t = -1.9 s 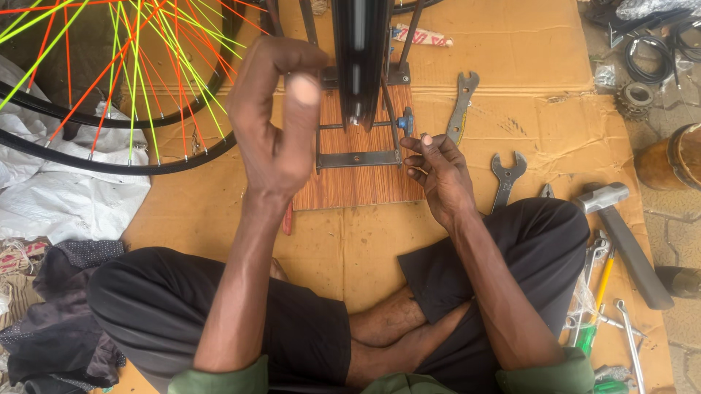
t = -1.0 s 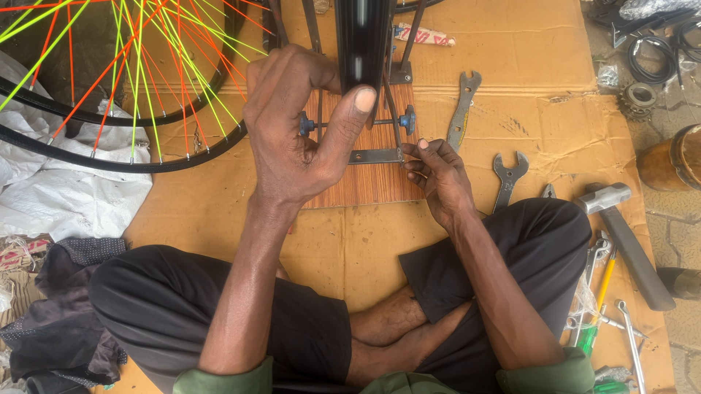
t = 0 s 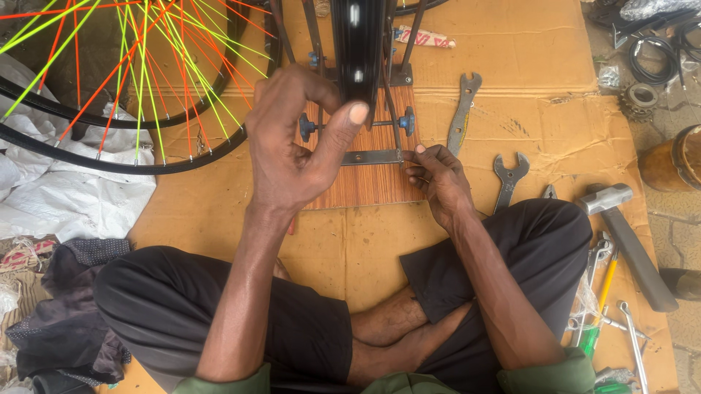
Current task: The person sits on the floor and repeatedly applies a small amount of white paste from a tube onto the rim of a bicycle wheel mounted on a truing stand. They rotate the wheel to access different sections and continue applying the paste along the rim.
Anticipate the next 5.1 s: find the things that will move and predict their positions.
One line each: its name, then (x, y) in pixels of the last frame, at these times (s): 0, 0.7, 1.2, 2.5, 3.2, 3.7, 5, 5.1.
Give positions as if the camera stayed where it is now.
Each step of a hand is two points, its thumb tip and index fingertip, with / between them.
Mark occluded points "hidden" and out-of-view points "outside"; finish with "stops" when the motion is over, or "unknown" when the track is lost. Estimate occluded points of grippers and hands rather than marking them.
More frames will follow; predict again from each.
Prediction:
black bicycle wheel with neon yellow and orange spokes: (360, 48) (355, 31) (352, 8) outside outside outside stops
round silver spoke key: hidden (441, 124) (430, 62) hidden hidden hidden hidden hidden
left hand: (362, 108)/(340, 112) (345, 129)/(347, 101) (357, 128)/(351, 104) (360, 56)/outside (369, 31)/outside (365, 68)/(347, 1) (372, 45)/outside (371, 48)/outside
right hand: (420, 148)/(423, 158) (431, 137)/(441, 129) (408, 84)/(468, 24) outside outside outside outside outside

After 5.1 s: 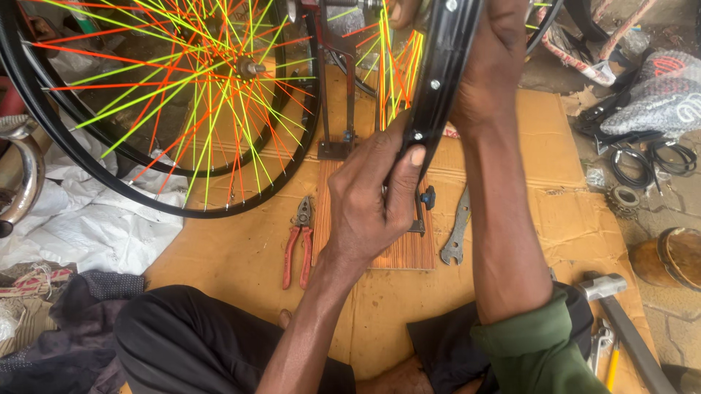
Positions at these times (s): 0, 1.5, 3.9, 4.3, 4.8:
black bicycle wheel with neon yellow and orange spokes: (425, 68) (397, 165) hidden (404, 168) (398, 175)
left hand: (416, 147)/(410, 115) (358, 160)/(384, 150) unknown
right hand: outside/(450, 5) (451, 231)/(447, 238) (422, 229)/(421, 243) stops

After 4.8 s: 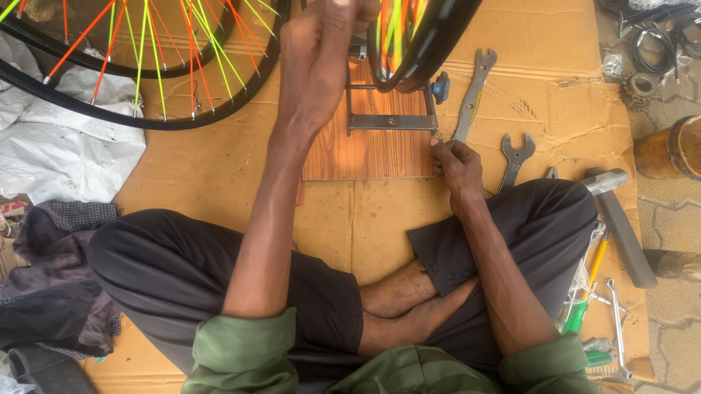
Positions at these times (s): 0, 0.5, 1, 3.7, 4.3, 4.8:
black bicycle wheel with neon yellow and orange spokes: (416, 38) (427, 33) (416, 31) hidden (439, 17) (449, 17)
round silver spoke key: hidden hidden (505, 52) (459, 142) stops
left hand: outside/(378, 2) outside/(389, 19) (340, 8)/(359, 32) unknown
right hand: (427, 126)/(428, 148) (444, 120)/(438, 131) (508, 72)/(494, 64) (447, 134)/(443, 139) stops

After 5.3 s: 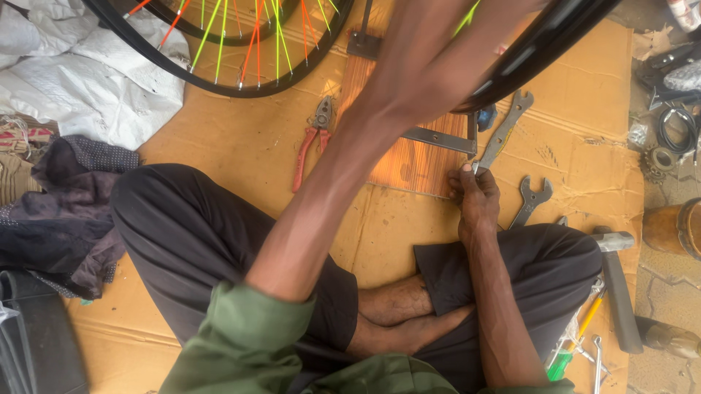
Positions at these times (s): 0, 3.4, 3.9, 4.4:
black bicycle wheel with neon yellow and orange spokes: (526, 46) hidden (535, 38) outside
round silver spoke key: (474, 169) (476, 168) (476, 168) (497, 150)
right hand: (465, 158)/(459, 162) (466, 162)/(461, 168) (467, 163)/(463, 167) (488, 151)/(482, 151)

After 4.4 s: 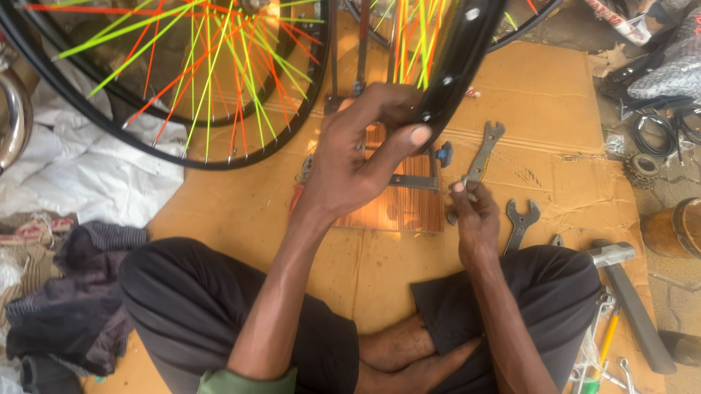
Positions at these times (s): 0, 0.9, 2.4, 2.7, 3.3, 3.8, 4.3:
black bicycle wheel with neon yellow and orange spokes: (444, 49) (437, 45) (452, 9) (456, 2) (457, 5) (453, 17) (456, 6)
round silver spoke key: (466, 184) (473, 94) hidden hidden hidden hidden hidden
left hand: (425, 133)/(421, 107) (402, 155)/(393, 147) (429, 127)/(420, 123) (431, 119)/(426, 103) (438, 108)/(426, 60) (434, 112)/(426, 75) (436, 108)/(432, 68)
right hand: (457, 186)/(453, 186) (450, 115)/(484, 74) outside outside outside outside outside

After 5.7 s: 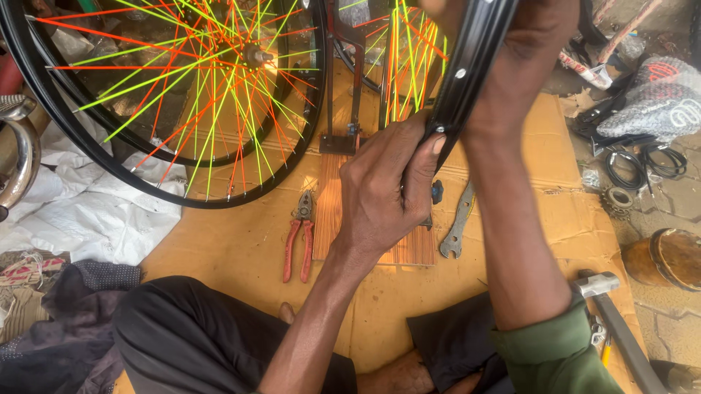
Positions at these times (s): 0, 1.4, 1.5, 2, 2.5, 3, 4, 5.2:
black bicycle wheel with neon yellow and orange spokes: (447, 63) (463, 69) (462, 75) (445, 69) (447, 68) (451, 54) stops
left hand: (435, 134)/(434, 116) (463, 54)/(458, 55) (451, 70)/(440, 47) (435, 127)/(425, 71) (446, 113)/(436, 61) (456, 88)/(443, 27) (450, 109)/(428, 55) (442, 129)/(437, 98)
right hand: (467, 6)/outside outside/(511, 9) outside/(509, 14) (470, 30)/(475, 26) (492, 2)/(515, 6) (492, 5)/outside outside outside

